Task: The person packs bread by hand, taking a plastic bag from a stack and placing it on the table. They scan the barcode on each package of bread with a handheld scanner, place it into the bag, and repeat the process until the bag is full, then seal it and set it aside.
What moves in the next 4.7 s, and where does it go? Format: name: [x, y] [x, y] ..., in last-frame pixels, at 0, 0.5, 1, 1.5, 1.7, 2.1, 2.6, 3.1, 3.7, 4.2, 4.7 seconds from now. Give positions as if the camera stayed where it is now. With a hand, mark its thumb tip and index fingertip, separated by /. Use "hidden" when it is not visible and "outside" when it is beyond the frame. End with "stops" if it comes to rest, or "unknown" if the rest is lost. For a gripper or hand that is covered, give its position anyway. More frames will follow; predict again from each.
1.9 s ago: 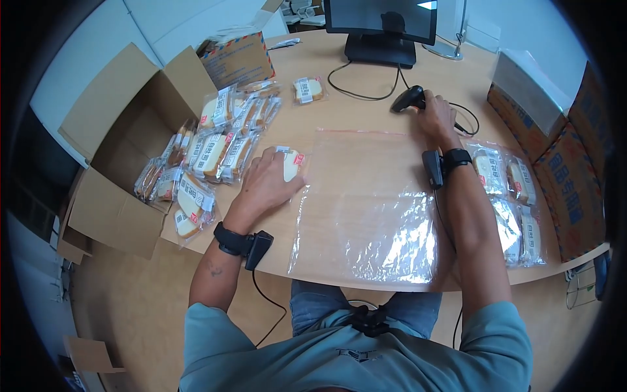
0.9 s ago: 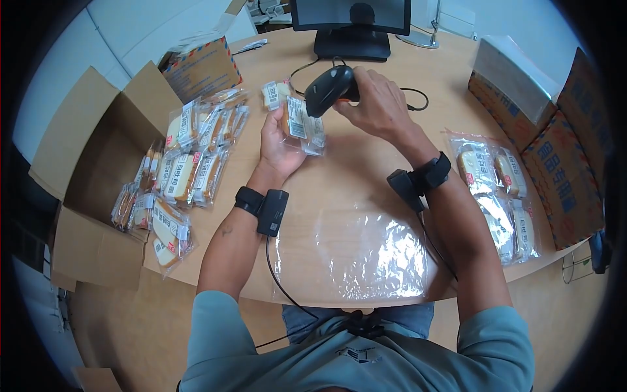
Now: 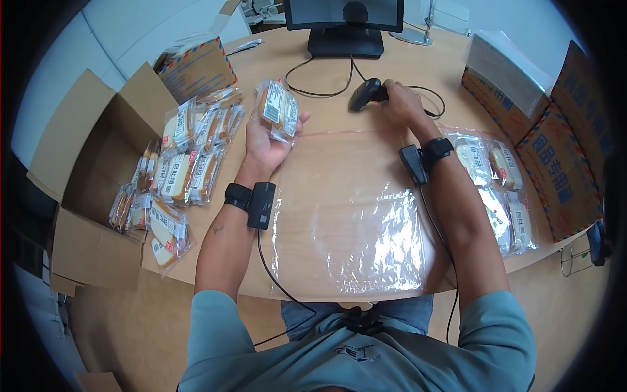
black handheld barcode scanner: [373, 93] [378, 97] [385, 102] [385, 102] [385, 102] [385, 102] [385, 102] [385, 102] [385, 102] [372, 89] [376, 66]
clear zip bag with red strip: [348, 213] [348, 213] [348, 213] [346, 218] [346, 216] [345, 217] [343, 219] [333, 223] [341, 218] [349, 213] [349, 213]
wrapped bread slice: [277, 110] [321, 117] [325, 94] [317, 115] [316, 94] [315, 106] [312, 157] [303, 186] [307, 203] stops
left hand: [261, 96]/[286, 89] [318, 115]/[303, 83] [299, 149]/[299, 141] [289, 151]/[290, 148] [290, 149]/[293, 145] [287, 144]/[292, 135] [289, 142]/[289, 138] [289, 144]/[287, 138] [286, 139]/[282, 135] [287, 103]/[281, 89] [271, 81]/[277, 86]
right hand: [382, 102]/[388, 91] [333, 83]/[333, 95] [349, 81]/[345, 86] [344, 105]/[341, 105] [346, 83]/[341, 82] [334, 80]/[334, 80] [317, 128]/[321, 131] [305, 130]/[307, 139] [317, 144]/[305, 136] [381, 92]/[385, 86] [383, 75]/[392, 73]

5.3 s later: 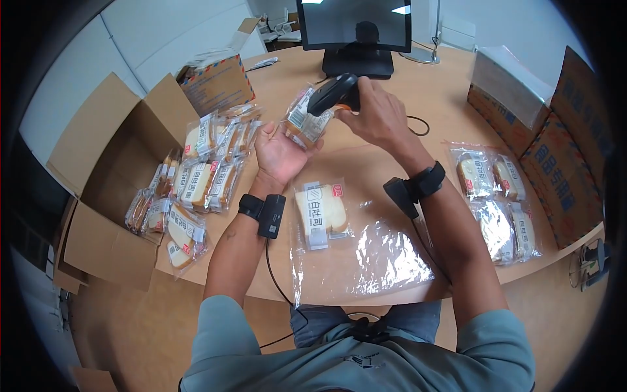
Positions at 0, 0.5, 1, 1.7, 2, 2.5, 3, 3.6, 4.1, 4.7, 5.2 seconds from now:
black handheld barcode scanner: [337, 93] [340, 90] [383, 107] [377, 113] [377, 113] [377, 113] [377, 113] [377, 113] [377, 113] [377, 113] [383, 107]
wrapped bread slice: [307, 118] [311, 117] [309, 103] [356, 90] [362, 95] [320, 120] [345, 133] [380, 180] [385, 209] stops
wrapped bread slice: [200, 137] [200, 137] [200, 137] [200, 137] [200, 137] [200, 137] [200, 137] [200, 137] [200, 137] [204, 135] [200, 120]
left hand: [272, 120]/[299, 109] [277, 118]/[306, 107] [288, 114]/[305, 94] [325, 143]/[319, 118] [314, 166]/[310, 160] [316, 160]/[317, 156] [316, 156]/[317, 147] [323, 159]/[322, 150] [322, 161]/[321, 157] [196, 137]/[191, 141] [213, 132]/[189, 122]
right hand: [341, 112]/[362, 92] [350, 109]/[363, 91] [391, 114]/[396, 106] [375, 82]/[374, 77] [383, 88]/[380, 86] [340, 105]/[340, 106] [359, 110]/[355, 107] [374, 143]/[386, 145] [379, 168]/[387, 171] [398, 91]/[403, 77] [393, 117]/[401, 100]

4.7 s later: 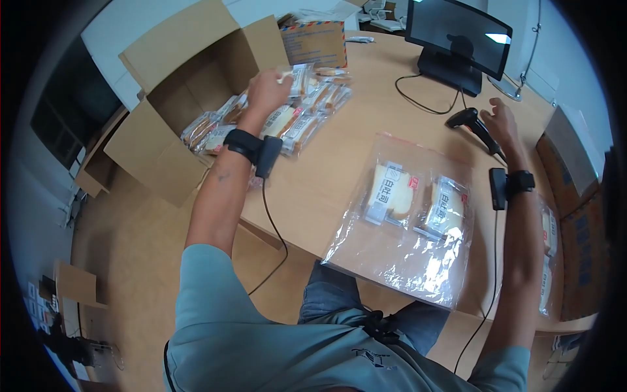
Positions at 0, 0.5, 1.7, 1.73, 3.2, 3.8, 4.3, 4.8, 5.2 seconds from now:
black handheld barcode scanner: [474, 125] [473, 119] [463, 92] [462, 92] hidden hidden [463, 124] stops
wrapped bread slice: [295, 81] [296, 66] [410, 105] [409, 104] [433, 109] [422, 135] [405, 157] [393, 171] [388, 173]
left hand: [291, 78]/[282, 81] [306, 81]/[284, 64] [391, 94]/[416, 100] [390, 93]/[415, 99] [391, 142]/[392, 138] [394, 139]/[393, 142] [392, 138]/[391, 140] [389, 139]/[388, 140] [389, 138]/[388, 133]
right hand: [485, 110]/[493, 100] [473, 132]/[484, 120] [457, 108]/[471, 99] [457, 109]/[471, 101] [452, 107]/[449, 106] [440, 123]/[439, 122] [422, 138]/[420, 139] [416, 145]/[410, 144] [418, 139]/[408, 136]

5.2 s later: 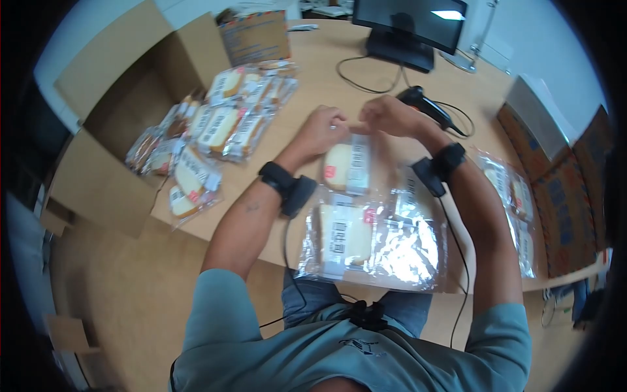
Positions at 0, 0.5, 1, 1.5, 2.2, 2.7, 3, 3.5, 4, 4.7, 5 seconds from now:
black handheld barcode scanner: [423, 104] [423, 104] [418, 101] [420, 80] [398, 78] [408, 95] [414, 98] stops
wrapped bread slice: [226, 84] [226, 84] [239, 61] [352, 88] [361, 91] [365, 81] [386, 80] [420, 85] [397, 105] [410, 152] [407, 158]
left hand: [344, 127]/[342, 122] [275, 68]/[269, 65] [246, 69]/[230, 60] [335, 74]/[363, 73] [346, 73]/[359, 68] [354, 62]/[366, 67] [397, 96]/[375, 55] [380, 117]/[372, 110] [377, 138]/[374, 137] [377, 132]/[369, 133] [376, 130]/[369, 132]
right hand: [375, 125]/[364, 122] [425, 81]/[423, 79] [432, 114]/[435, 102] [423, 96]/[436, 92] [404, 97]/[420, 86] [415, 107]/[423, 99] [423, 60]/[412, 73] [436, 74]/[432, 74] [411, 92]/[408, 94] [418, 136]/[416, 134] [414, 131]/[409, 134]

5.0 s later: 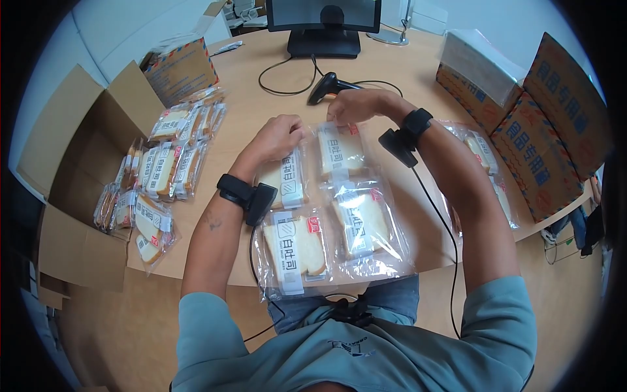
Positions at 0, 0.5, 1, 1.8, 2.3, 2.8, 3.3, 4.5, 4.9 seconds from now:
clear zip bag with red strip: [330, 204] [330, 207] [329, 208] [326, 207] [327, 208] [333, 173] [394, 148] [478, 174] [485, 178]
wrapped bread slice: [296, 249] [296, 249] [296, 249] [297, 247] [298, 252] [311, 249] [421, 294] [473, 204] [481, 201]
wrapped bread slice: [362, 223] [362, 223] [362, 223] [364, 236] [367, 237] [376, 224] [453, 213] [500, 203] [506, 203]
wrapped bread slice: [284, 180] [284, 180] [284, 180] [283, 179] [283, 179] [280, 128] [293, 81] [451, 146] [456, 146]
wrapped bread slice: [342, 150] [347, 168] [346, 167] [346, 167] [346, 166] [362, 115] [409, 74] [483, 146] [486, 151]
left hand: [301, 132]/[297, 135] [302, 132]/[297, 135] [297, 126]/[290, 129] [272, 152]/[254, 152] [266, 149]/[260, 148] [241, 75]/[244, 79] [227, 11]/[229, 12] [431, 113]/[430, 114] [443, 122]/[437, 103]
right hand: [341, 122]/[338, 126] [336, 136]/[329, 139] [337, 123]/[332, 119] [359, 138]/[372, 140] [353, 140]/[361, 144] [385, 72]/[386, 81] [451, 24]/[449, 32] [487, 123]/[484, 123] [494, 124]/[494, 121]

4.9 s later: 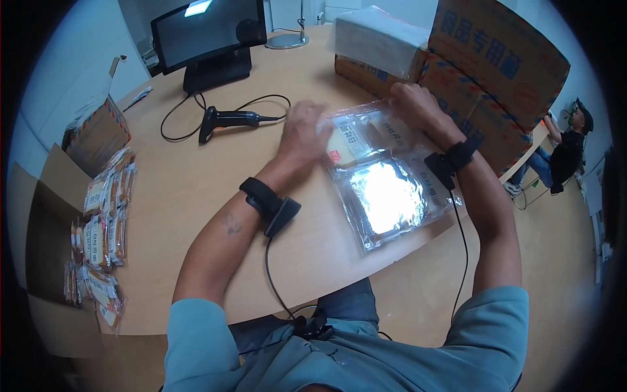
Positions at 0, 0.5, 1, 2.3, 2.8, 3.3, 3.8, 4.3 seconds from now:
clear zip bag with red strip: [386, 171] [368, 168] stops
clear zip bag with red strip: hidden [376, 30] [371, 36] [217, 235] [221, 242] stops
wrapped bread slice: [103, 287] [103, 287] [103, 287] [103, 287] [103, 287] [100, 290] [86, 284] [91, 293]
left hand: [325, 122]/[317, 102] [301, 147]/[299, 135] [195, 182]/[200, 186] [205, 251]/[201, 221] [138, 249]/[129, 226] [106, 268]/[91, 267] [87, 292]/[77, 284] [83, 303]/[81, 280]
right hand: [396, 101]/[397, 97] [380, 42]/[383, 42] [388, 24]/[392, 24] [234, 245]/[226, 237] [198, 122]/[198, 106] [239, 125]/[239, 104] [237, 125]/[237, 113] [236, 126]/[232, 111]

